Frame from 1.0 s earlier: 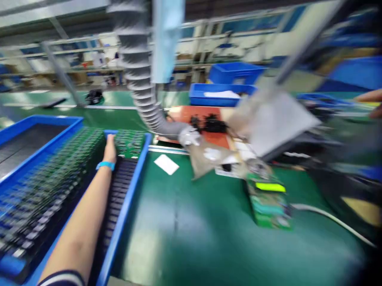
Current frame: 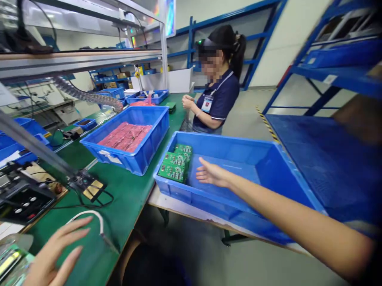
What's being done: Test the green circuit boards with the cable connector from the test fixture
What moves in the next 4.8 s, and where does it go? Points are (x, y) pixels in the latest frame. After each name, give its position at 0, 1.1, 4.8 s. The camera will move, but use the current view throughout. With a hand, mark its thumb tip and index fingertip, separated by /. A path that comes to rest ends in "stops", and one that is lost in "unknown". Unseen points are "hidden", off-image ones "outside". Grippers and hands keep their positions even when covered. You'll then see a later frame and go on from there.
stack of green circuit boards: (173, 169) (176, 169) outside
left hand: (92, 236)/(101, 219) (167, 167)/(164, 163) outside
right hand: (199, 158)/(194, 169) (193, 159)/(178, 167) outside/(57, 263)

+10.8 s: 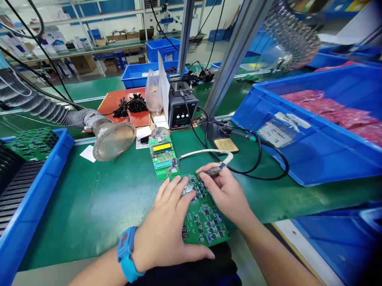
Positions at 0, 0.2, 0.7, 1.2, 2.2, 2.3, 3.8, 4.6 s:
test connector on white cable: (213, 171) (213, 171) (213, 171) (230, 198) stops
right hand: (202, 172)/(201, 171) (202, 172)/(202, 170) (202, 172)/(202, 170) (218, 195)/(216, 184) (215, 202)/(213, 197) (215, 201)/(214, 199) stops

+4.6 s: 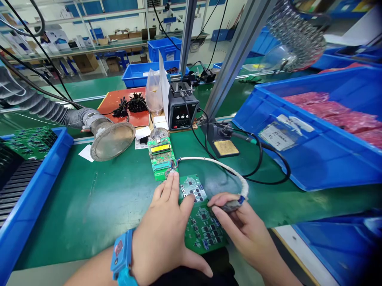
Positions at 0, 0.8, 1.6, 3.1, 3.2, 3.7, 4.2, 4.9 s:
green circuit board with digit displays: (196, 214) (134, 208) (130, 206) stops
test connector on white cable: (229, 206) (212, 174) (209, 174) (208, 174) (208, 174) (209, 174) (223, 185) (225, 206)
left hand: (215, 284)/(190, 197) (136, 228)/(140, 190) (208, 235)/(197, 199) (213, 263)/(201, 214) (216, 265)/(195, 201) (218, 267)/(193, 199) (213, 261)/(193, 199) (216, 261)/(193, 199)
right hand: (216, 205)/(215, 205) (203, 173)/(202, 168) (195, 174)/(197, 174) (197, 176)/(198, 173) (198, 175)/(198, 173) (198, 176)/(198, 174) (210, 184)/(212, 181) (213, 205)/(213, 205)

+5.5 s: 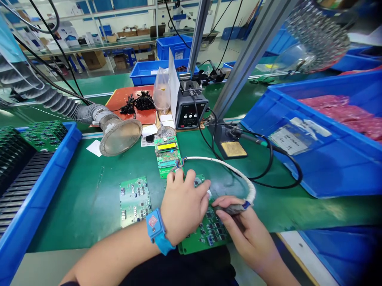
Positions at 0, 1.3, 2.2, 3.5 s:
green circuit board with digit displays: (200, 218) (200, 218) (140, 200) (137, 205)
test connector on white cable: (232, 209) (233, 211) (221, 176) (212, 176)
left hand: (207, 193)/(210, 183) (218, 264)/(197, 184) (142, 232)/(139, 177) (196, 241)/(208, 243)
right hand: (221, 210)/(219, 206) (221, 210)/(219, 208) (210, 175)/(210, 171) (205, 178)/(202, 177)

